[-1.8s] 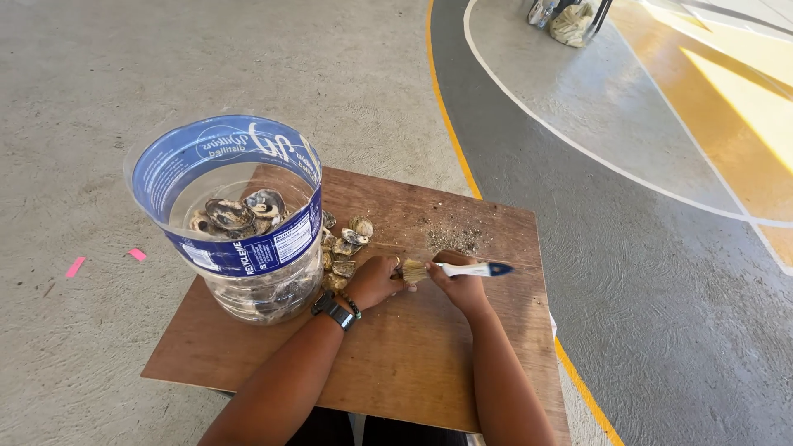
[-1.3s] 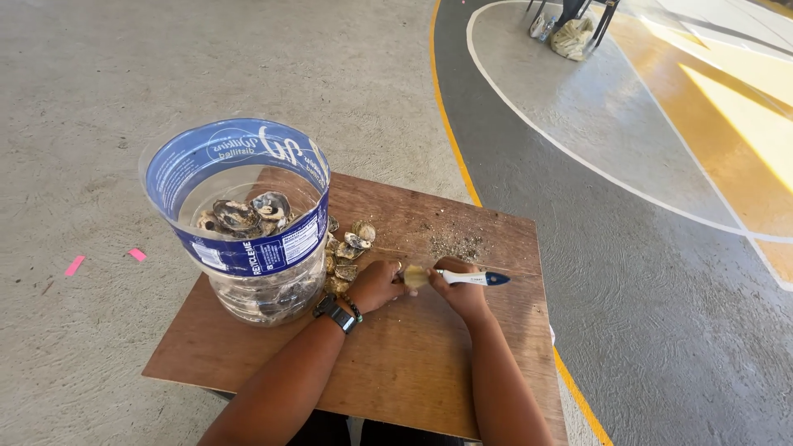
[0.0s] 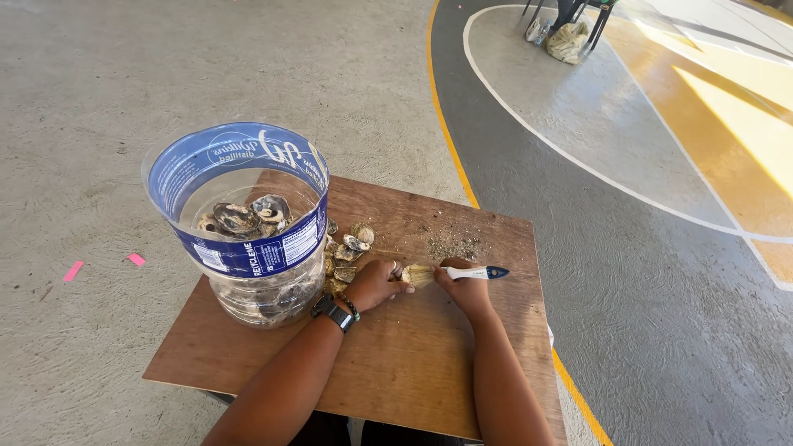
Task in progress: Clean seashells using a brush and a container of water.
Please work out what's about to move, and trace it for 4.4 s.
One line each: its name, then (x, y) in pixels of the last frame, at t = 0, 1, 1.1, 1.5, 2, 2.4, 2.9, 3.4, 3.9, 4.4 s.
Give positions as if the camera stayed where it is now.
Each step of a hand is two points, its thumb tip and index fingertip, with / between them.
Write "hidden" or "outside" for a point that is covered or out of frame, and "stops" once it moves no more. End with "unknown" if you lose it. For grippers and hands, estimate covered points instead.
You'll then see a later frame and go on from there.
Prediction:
white paintbrush with blue tip: (457, 273) (470, 268) (478, 268) (473, 268) (463, 270) (463, 275) (448, 285) (449, 283) (461, 273) (468, 274)
cream and dark spiral seashell: (405, 274) (406, 268) (406, 270) (406, 269) (401, 266) (404, 265) (411, 259) (411, 257) (407, 261) (409, 264)
left hand: (413, 290)/(403, 283) (411, 280)/(403, 280) (411, 282)/(402, 281) (410, 281)/(400, 280) (408, 277)/(400, 277) (402, 261)/(396, 275) (399, 254)/(397, 273) stops
right hand: (433, 269)/(437, 274) (445, 262)/(451, 266) (450, 255)/(450, 266) (445, 257)/(445, 261) (441, 259)/(439, 259) (440, 260)/(438, 269) (420, 271)/(430, 277) (421, 269)/(430, 280) (437, 258)/(446, 271) (446, 256)/(452, 263)

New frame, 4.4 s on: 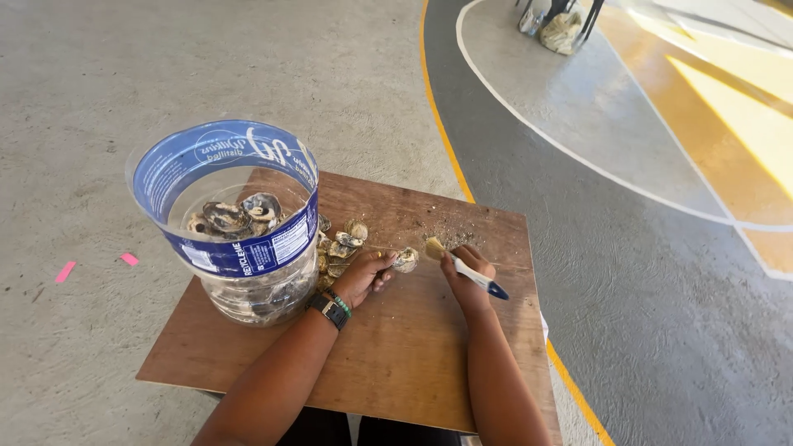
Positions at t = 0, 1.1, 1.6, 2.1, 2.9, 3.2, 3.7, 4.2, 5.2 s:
white paintbrush with blue tip: (465, 269) (446, 285) (453, 276) (466, 266) (465, 269) (460, 277) (460, 273) (466, 264) (464, 270)
left hand: (395, 252)/(388, 267) (396, 254)/(394, 269) (397, 255)/(394, 269) (396, 255)/(387, 269) (398, 255)/(394, 269) (396, 253)/(391, 269) (400, 263)/(397, 271) (401, 264)/(398, 271) (412, 281)/(405, 254)
right hand: (442, 252)/(448, 258) (424, 265)/(432, 276) (425, 260)/(433, 275) (442, 251)/(447, 263) (436, 259)/(437, 267) (437, 261)/(439, 271) (434, 258)/(437, 264) (439, 255)/(442, 262) (448, 254)/(443, 261)

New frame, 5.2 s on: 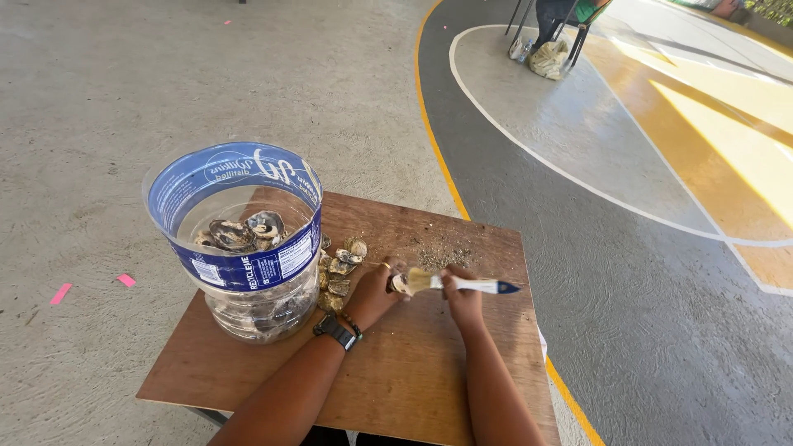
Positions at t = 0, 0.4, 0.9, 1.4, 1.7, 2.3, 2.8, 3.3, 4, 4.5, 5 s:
white paintbrush with blue tip: (462, 284) (469, 284) (457, 284) (462, 285) (448, 292) (468, 285) (472, 290) (470, 291) (454, 289) (457, 287) (462, 287)
right hand: (446, 268)/(441, 275) (446, 269)/(452, 282) (437, 272)/(442, 283) (444, 272)/(448, 278) (429, 281)/(434, 287) (451, 270)/(454, 281) (448, 272)/(451, 281) (449, 272)/(449, 285) (432, 277)/(434, 286) (438, 274)/(441, 283) (442, 271)/(450, 280)

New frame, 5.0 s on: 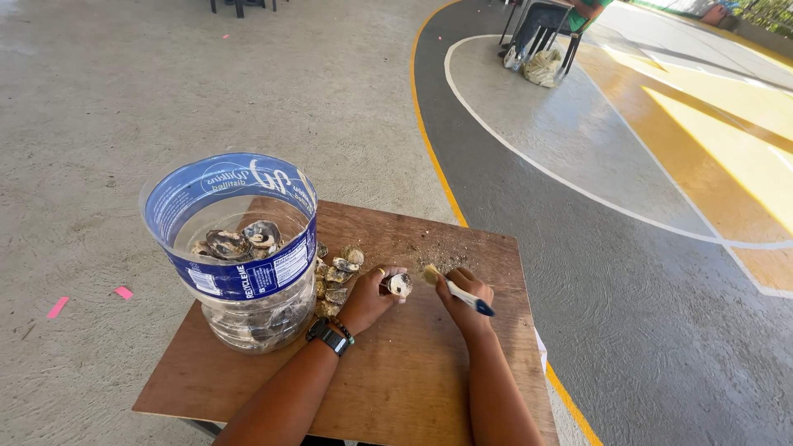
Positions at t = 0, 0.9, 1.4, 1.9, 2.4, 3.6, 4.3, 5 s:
white paintbrush with blue tip: (457, 291) (466, 289) (468, 290) (454, 294) (441, 295) (458, 296) (456, 287) (445, 298)
right hand: (437, 275)/(445, 284) (443, 273)/(449, 285) (444, 274)/(445, 284) (434, 277)/(434, 289) (421, 280)/(424, 285) (432, 277)/(435, 281) (436, 273)/(439, 287) (425, 282)/(425, 290)

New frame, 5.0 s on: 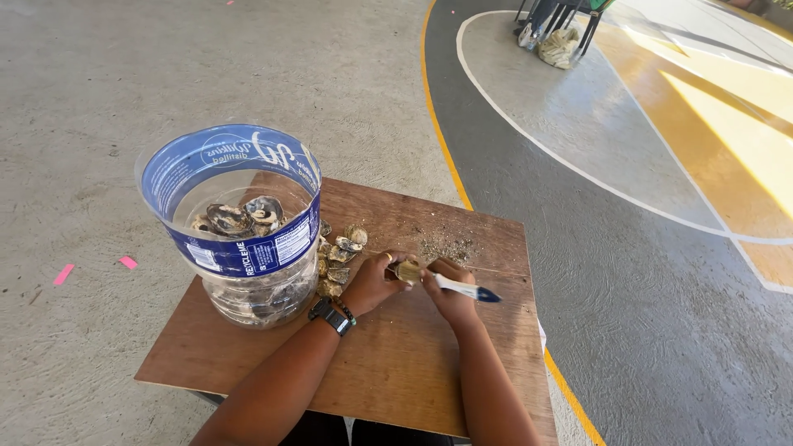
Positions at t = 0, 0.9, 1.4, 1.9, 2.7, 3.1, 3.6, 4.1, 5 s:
white paintbrush with blue tip: (449, 284) (447, 280) (452, 275) (457, 271) (449, 274) (443, 278) (453, 278) (461, 278) (464, 278)
right hand: (428, 267)/(429, 275) (425, 266)/(431, 273) (429, 264)/(435, 271) (438, 261)/(443, 272) (428, 265)/(434, 273) (422, 268)/(429, 274) (429, 267)/(434, 275) (439, 263)/(447, 273) (437, 266)/(441, 274)

